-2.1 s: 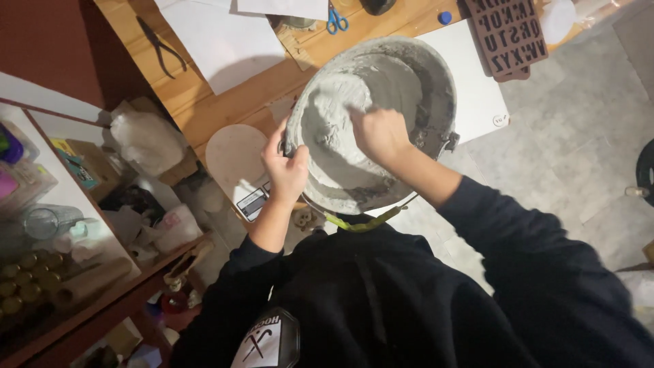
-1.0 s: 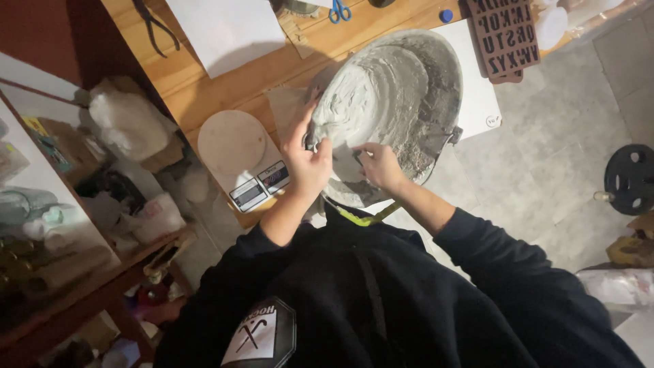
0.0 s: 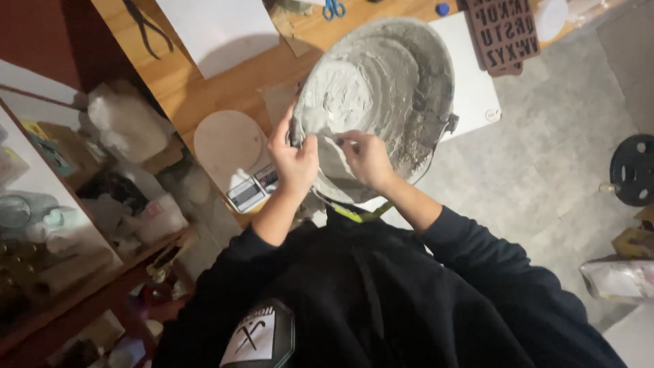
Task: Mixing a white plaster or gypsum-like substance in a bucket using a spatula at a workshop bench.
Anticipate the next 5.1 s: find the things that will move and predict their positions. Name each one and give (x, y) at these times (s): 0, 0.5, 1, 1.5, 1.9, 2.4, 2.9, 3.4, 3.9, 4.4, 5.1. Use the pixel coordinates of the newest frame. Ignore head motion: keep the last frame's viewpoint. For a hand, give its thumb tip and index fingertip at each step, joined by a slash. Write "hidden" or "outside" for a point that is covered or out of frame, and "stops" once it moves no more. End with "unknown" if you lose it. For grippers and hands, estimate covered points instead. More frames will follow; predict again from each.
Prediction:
gray mixing bucket with green handle: (373, 108) (365, 107) (366, 105) (368, 104) (370, 106) (371, 105) (375, 106) (371, 100) (373, 105) (369, 103) (360, 106)
plaster-coated spatula: (335, 142) (353, 152) (353, 172) (353, 177) (362, 151) (351, 171) (339, 160) (338, 161) (318, 148) (334, 106) (326, 137)
left hand: (308, 134)/(298, 100) (300, 135)/(291, 99) (300, 131)/(290, 95) (301, 131)/(292, 94) (303, 134)/(293, 99) (304, 133)/(294, 93) (307, 134)/(298, 98) (301, 131)/(290, 97) (304, 133)/(293, 100) (296, 128)/(284, 96) (289, 130)/(276, 98)
right hand: (346, 144)/(341, 138) (373, 183)/(377, 167) (386, 189)/(367, 174) (383, 199)/(368, 181) (376, 180)/(385, 165) (379, 189)/(373, 182) (357, 181)/(356, 177) (358, 177)/(349, 168) (332, 170)/(330, 162) (347, 116)/(348, 122) (355, 144)/(341, 138)

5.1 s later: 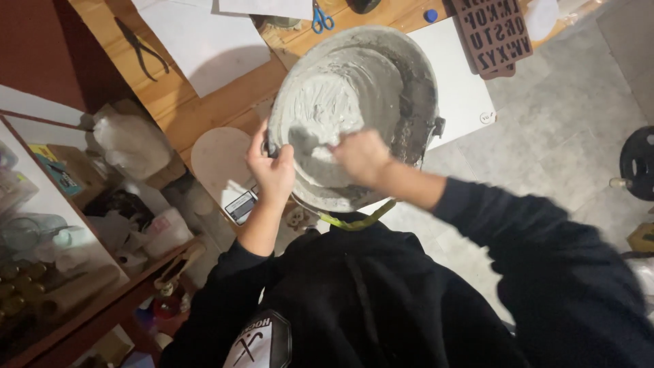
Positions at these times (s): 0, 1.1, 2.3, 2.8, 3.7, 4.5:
plaster-coated spatula: (323, 150) (387, 110) (376, 144) (374, 142) (346, 149) (352, 153)
left hand: (285, 145)/(272, 116) (288, 140)/(279, 109) (292, 142)/(285, 110) (292, 144)/(277, 117) (285, 155)/(273, 126) (287, 155)/(275, 128)
right hand: (351, 156)/(338, 151) (400, 112)/(380, 102) (388, 136)/(379, 129) (394, 145)/(395, 145) (365, 154)/(340, 129) (368, 158)/(345, 134)

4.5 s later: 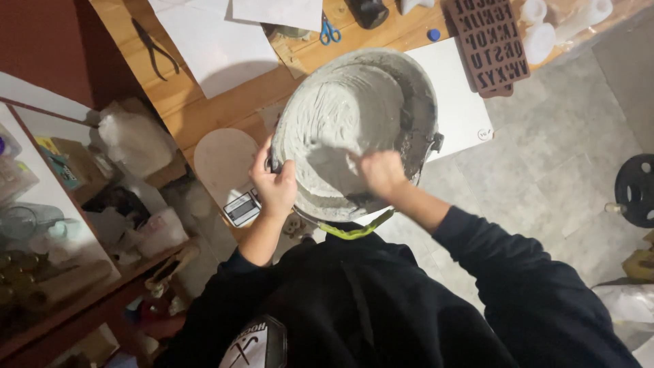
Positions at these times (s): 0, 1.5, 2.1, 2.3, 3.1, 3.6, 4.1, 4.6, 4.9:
gray mixing bucket with green handle: (354, 134) (356, 136) (352, 136) (358, 132) (361, 127) (370, 126) (369, 127) (369, 127) (364, 124)
plaster-coated spatula: (350, 158) (360, 116) (357, 148) (359, 143) (356, 138) (331, 150) (340, 156) (356, 163) (356, 154)
left hand: (287, 160)/(276, 133) (292, 163)/(282, 134) (289, 165)/(279, 137) (297, 161)/(287, 132) (298, 157)/(287, 131) (304, 157)/(297, 126) (307, 158)/(297, 129) (304, 156)/(297, 126) (300, 157)/(291, 125)
right hand: (366, 164)/(344, 140) (381, 142)/(369, 118) (374, 160)/(371, 149) (368, 152)/(372, 157) (371, 151)/(367, 142) (345, 167)/(340, 159) (350, 164)/(343, 156) (366, 161)/(364, 157) (364, 166)/(362, 160)

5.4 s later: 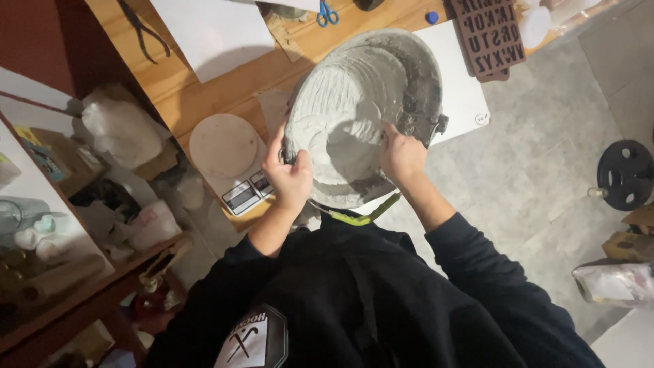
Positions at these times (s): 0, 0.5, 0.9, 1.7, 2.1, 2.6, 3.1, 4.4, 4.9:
plaster-coated spatula: (377, 133) (366, 128) (359, 130) (339, 150) (360, 141) (345, 156) (344, 157) (350, 119) (348, 132)
right hand: (382, 139)/(376, 130) (373, 145)/(369, 135) (369, 146)/(365, 131) (357, 161)/(351, 142) (368, 152)/(364, 138) (355, 166)/(351, 156) (349, 164)/(344, 148) (364, 131)/(358, 113) (363, 150)/(360, 132)

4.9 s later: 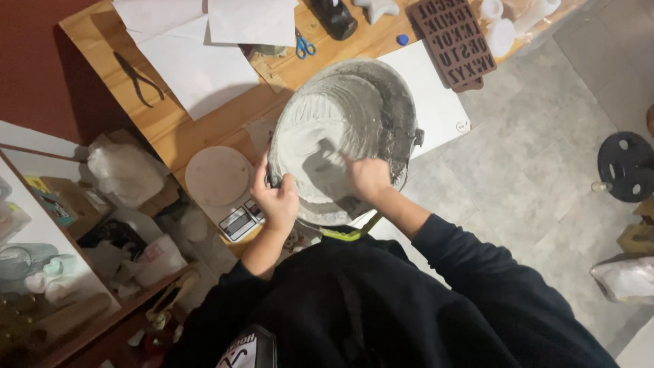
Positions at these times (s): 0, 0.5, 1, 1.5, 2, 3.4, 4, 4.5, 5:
plaster-coated spatula: (335, 155) (329, 153) (331, 173) (338, 164) (305, 164) (332, 156) (310, 155) (305, 166) (319, 172)
right hand: (351, 171)/(347, 154) (347, 172)/(338, 147) (335, 181)/(329, 169) (347, 176)/(338, 162) (314, 175)/(307, 162) (338, 158)/(329, 150) (317, 164)/(309, 151) (322, 178)/(312, 164) (327, 179)/(309, 164)

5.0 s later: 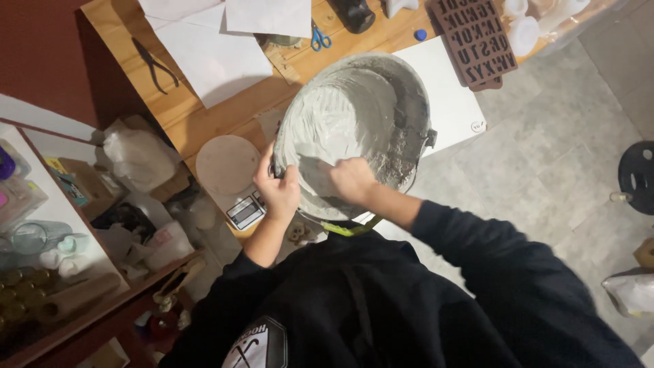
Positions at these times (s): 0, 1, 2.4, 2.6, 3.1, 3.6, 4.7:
plaster-coated spatula: (329, 165) (343, 154) (349, 123) (349, 136) (326, 173) (347, 169) (336, 159)
left hand: (289, 164)/(279, 138) (291, 167)/(283, 139) (286, 172)/(276, 144) (286, 170)/(274, 143) (295, 165)/(285, 137) (296, 164)/(287, 135) (285, 167)/(267, 145)
right hand: (336, 172)/(319, 156) (349, 157)/(339, 149) (359, 141)/(353, 129) (362, 157)/(357, 133) (341, 185)/(332, 168) (354, 179)/(352, 166) (347, 174)/(340, 154)

